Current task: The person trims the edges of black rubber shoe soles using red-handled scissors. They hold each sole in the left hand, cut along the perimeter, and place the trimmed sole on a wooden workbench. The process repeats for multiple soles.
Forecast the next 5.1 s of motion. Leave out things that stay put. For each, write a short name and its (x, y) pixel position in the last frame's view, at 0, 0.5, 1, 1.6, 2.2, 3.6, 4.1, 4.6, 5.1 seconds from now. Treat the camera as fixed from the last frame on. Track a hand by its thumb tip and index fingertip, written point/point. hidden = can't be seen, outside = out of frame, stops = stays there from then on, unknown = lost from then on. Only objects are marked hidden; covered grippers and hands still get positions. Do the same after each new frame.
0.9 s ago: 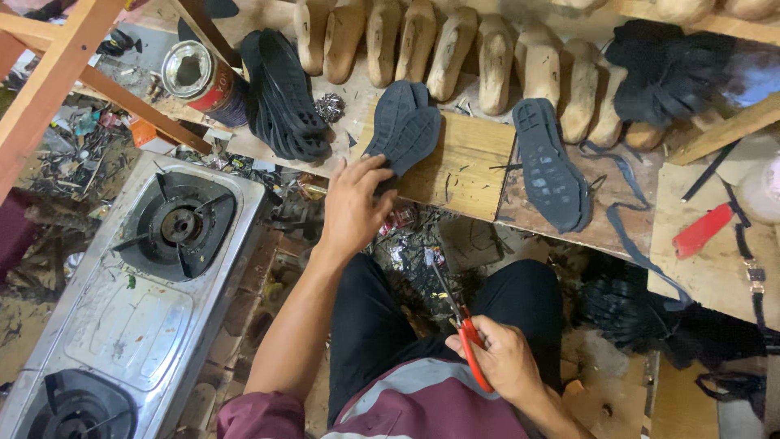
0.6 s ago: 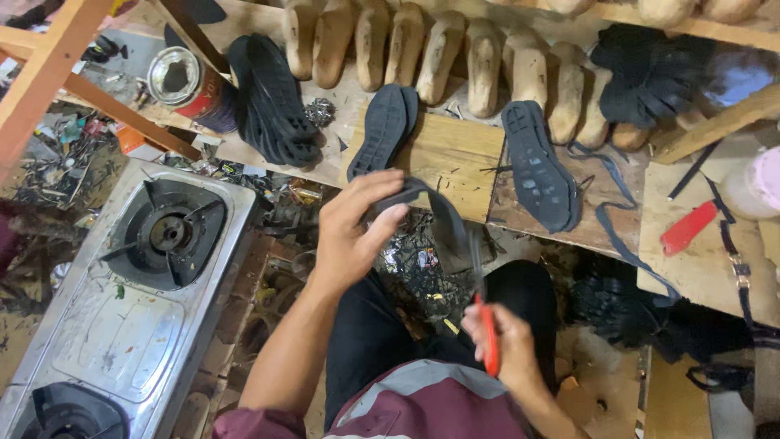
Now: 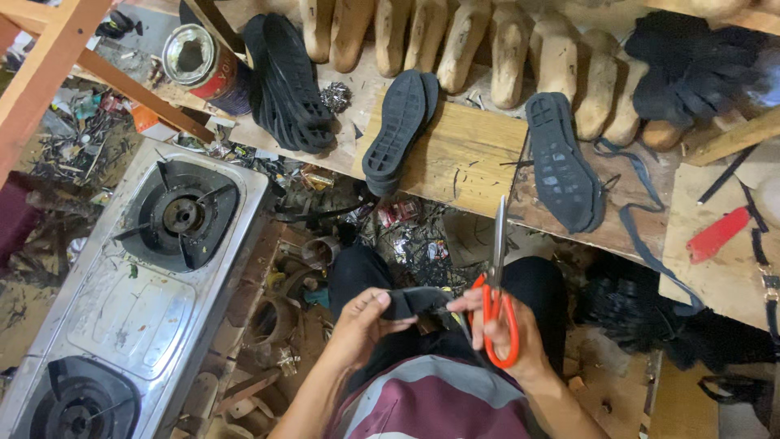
red-handled scissors: (496, 285) (494, 285) (445, 316) (482, 311) (457, 309) (547, 240) (564, 284) (423, 189) (399, 160)
black rubber shoe sole: (423, 300) (433, 292) (410, 334) (401, 268) (411, 275) (478, 306) hidden hidden hidden
left hand: (384, 296)/(393, 301) (377, 295)/(386, 301) (395, 362)/(404, 319) (389, 256)/(391, 236) (399, 269)/(404, 246) (479, 314)/(493, 292) (407, 248)/(412, 235) (438, 164)/(432, 180) (415, 122)/(399, 144)
right hand: (491, 322)/(470, 296) (472, 317)/(489, 293) (446, 325)/(451, 306) (463, 316)/(476, 301) (442, 332)/(461, 312) (492, 266)/(505, 254) (531, 296)/(546, 288) (478, 260)/(485, 242) (401, 263)/(417, 261)

